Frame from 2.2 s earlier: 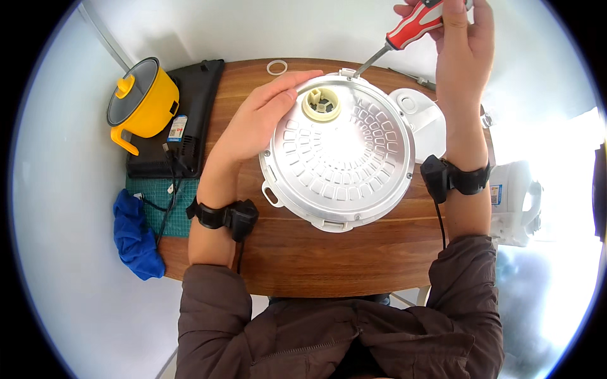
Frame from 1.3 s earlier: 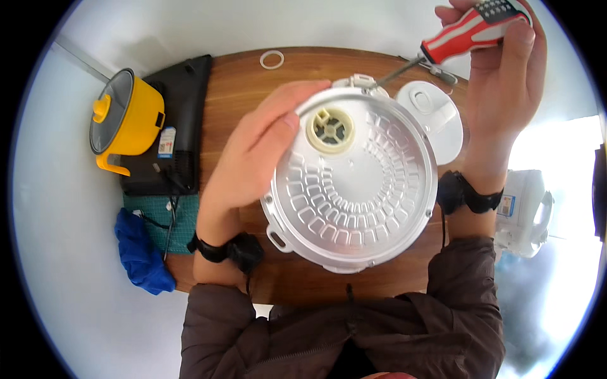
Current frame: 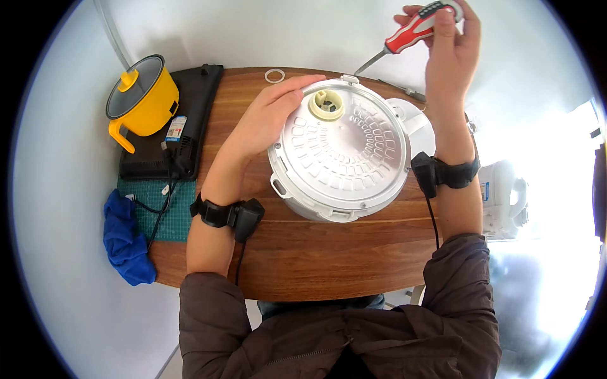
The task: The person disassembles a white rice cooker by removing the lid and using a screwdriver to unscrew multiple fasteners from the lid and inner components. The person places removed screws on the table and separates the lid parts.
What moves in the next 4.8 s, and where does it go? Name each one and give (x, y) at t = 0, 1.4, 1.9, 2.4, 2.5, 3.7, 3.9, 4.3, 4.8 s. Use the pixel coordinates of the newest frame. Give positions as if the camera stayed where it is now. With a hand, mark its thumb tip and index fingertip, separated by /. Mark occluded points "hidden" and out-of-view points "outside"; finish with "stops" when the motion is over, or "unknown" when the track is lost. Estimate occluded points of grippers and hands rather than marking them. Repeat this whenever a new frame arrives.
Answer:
flag-patterned screwdriver: (409, 36) (364, 38) (365, 40) (358, 56) (367, 61) (366, 58) (364, 59) (368, 56) (372, 44)
left hand: (303, 93)/(326, 81) (296, 87)/(312, 77) (337, 74)/(345, 72) (337, 75)/(342, 73) stops
right hand: (445, 9)/outside outside outside outside outside outside outside stops

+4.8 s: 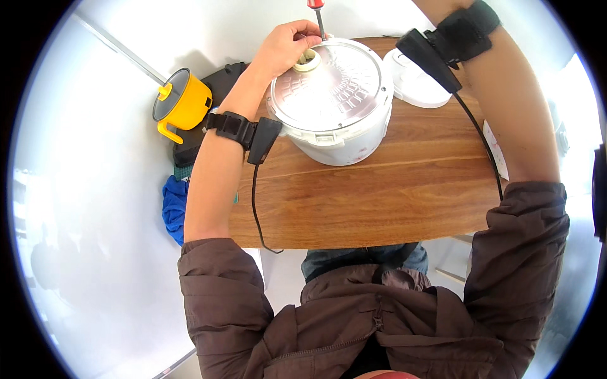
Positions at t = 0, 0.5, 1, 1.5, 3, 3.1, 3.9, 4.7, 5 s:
flag-patterned screwdriver: (316, 6) (295, 12) outside (309, 3) (424, 18) (423, 18) (416, 64) (406, 64) (406, 64)
small metal screw: (323, 40) (323, 40) (323, 40) (326, 40) (275, 115) (276, 115) hidden hidden hidden
left hand: (318, 40)/(323, 39) (318, 42)/(323, 39) (320, 40)/(322, 37) (321, 43)/(321, 36) (274, 115)/(273, 111) (274, 114)/(273, 110) (285, 77)/(288, 65) (344, 123)/(349, 115) (347, 122)/(352, 113)
right hand: outside (282, 2)/outside outside outside (462, 16)/(453, 0) (461, 16)/(453, 0) (459, 23)/outside (446, 18)/outside (448, 19)/outside

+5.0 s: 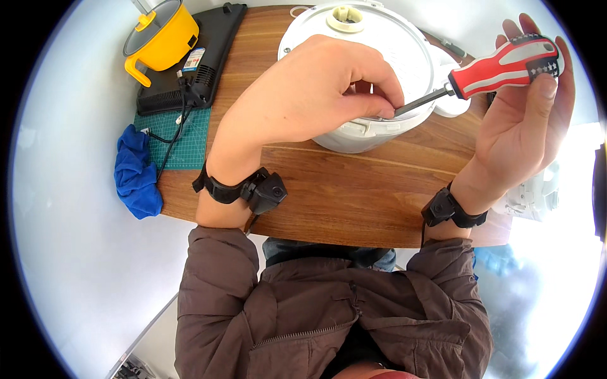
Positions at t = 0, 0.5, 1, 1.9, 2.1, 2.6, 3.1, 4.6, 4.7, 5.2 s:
flag-patterned screwdriver: (478, 78) (474, 72) (429, 54) (444, 54) (438, 55) (454, 58) (442, 57) (449, 58) (446, 60) (455, 48)
left hand: (380, 110)/(390, 102) (375, 109)/(384, 105) (369, 131)/(377, 115) (373, 123)/(372, 107) (367, 120)/(369, 106) (374, 123)/(375, 106) (371, 121)/(372, 105) (384, 120)/(370, 101) (386, 121)/(370, 100) (401, 124)/(383, 95)

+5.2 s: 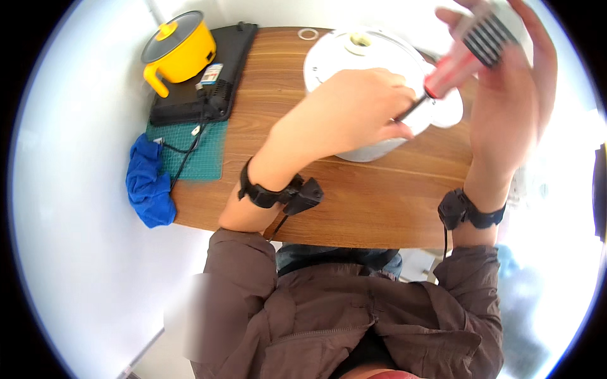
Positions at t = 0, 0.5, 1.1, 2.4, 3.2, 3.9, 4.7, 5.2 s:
flag-patterned screwdriver: (451, 72) (464, 85) (509, 94) (503, 85) (486, 76) (475, 77) (498, 84) (485, 68)
small metal screw: (396, 120) (403, 121) (262, 57) hidden hidden hidden hidden hidden
left hand: (408, 132)/(393, 109) (403, 127)/(394, 115) (263, 58)/(264, 54) (385, 73)/(391, 66) (416, 127)/(423, 105) (419, 123)/(423, 105) (414, 121)/(423, 105) (409, 123)/(422, 105)
right hand: (521, 39)/outside (533, 72)/(532, 26) (563, 98)/(564, 72) (557, 92)/(561, 61) (523, 37)/(527, 18) (505, 33)/(513, 3) unknown

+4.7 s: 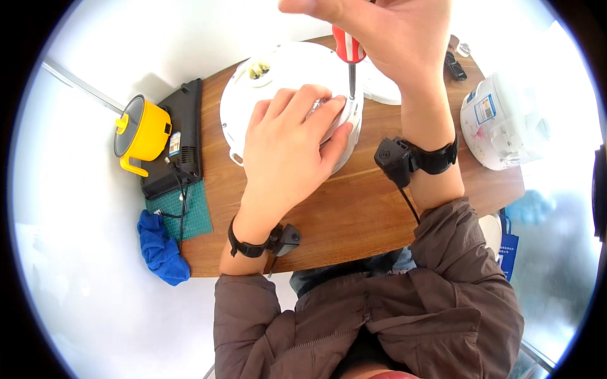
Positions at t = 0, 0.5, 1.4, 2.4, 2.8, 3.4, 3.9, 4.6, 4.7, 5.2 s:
flag-patterned screwdriver: (350, 45) (357, 28) (355, 28) outside (365, 15) (430, 4) (339, 27) (186, 74) (188, 78) (203, 70)
small metal screw: (352, 99) (352, 99) (352, 99) (352, 99) (339, 85) (210, 139) (229, 150) hidden hidden hidden
left hand: (339, 126)/(339, 105) (336, 129)/(339, 105) (336, 121)/(330, 89) (348, 89)/(333, 84) (348, 88)/(330, 82) (208, 136)/(207, 134) (228, 153)/(227, 149) (218, 127)/(222, 113) (222, 129)/(227, 116) (228, 123)/(232, 115)
right hand: outside outside outside (342, 2)/outside outside outside outside (153, 51)/outside (163, 63)/outside (178, 51)/outside

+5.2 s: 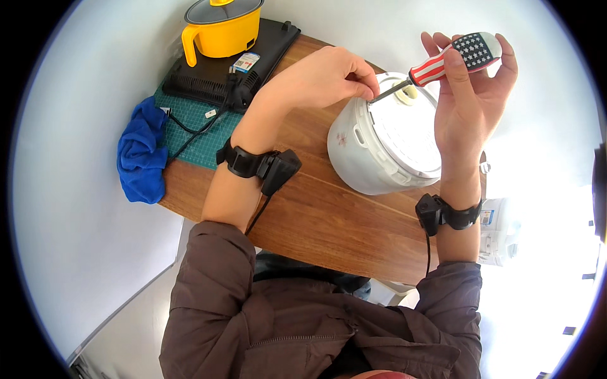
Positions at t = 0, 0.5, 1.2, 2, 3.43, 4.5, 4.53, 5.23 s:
flag-patterned screwdriver: (433, 69) (418, 58) (415, 56) (415, 60) (417, 66) (491, 120) (492, 123) (486, 131)
small metal screw: (370, 103) (370, 103) (370, 103) (370, 103) (370, 103) (377, 82) (371, 77) (300, 93)
left hand: (368, 96)/(371, 93) (367, 101)/(369, 96) (361, 98)/(365, 98) (360, 101)/(364, 96) (361, 103)/(360, 94) (362, 79)/(356, 76) (356, 73)/(350, 71) (296, 89)/(292, 89)
right hand: (456, 55)/(487, 39) (445, 14)/outside outside (454, 10)/outside (456, 36)/outside (531, 141)/(541, 131) (530, 144)/(540, 135) (511, 151)/(514, 142)

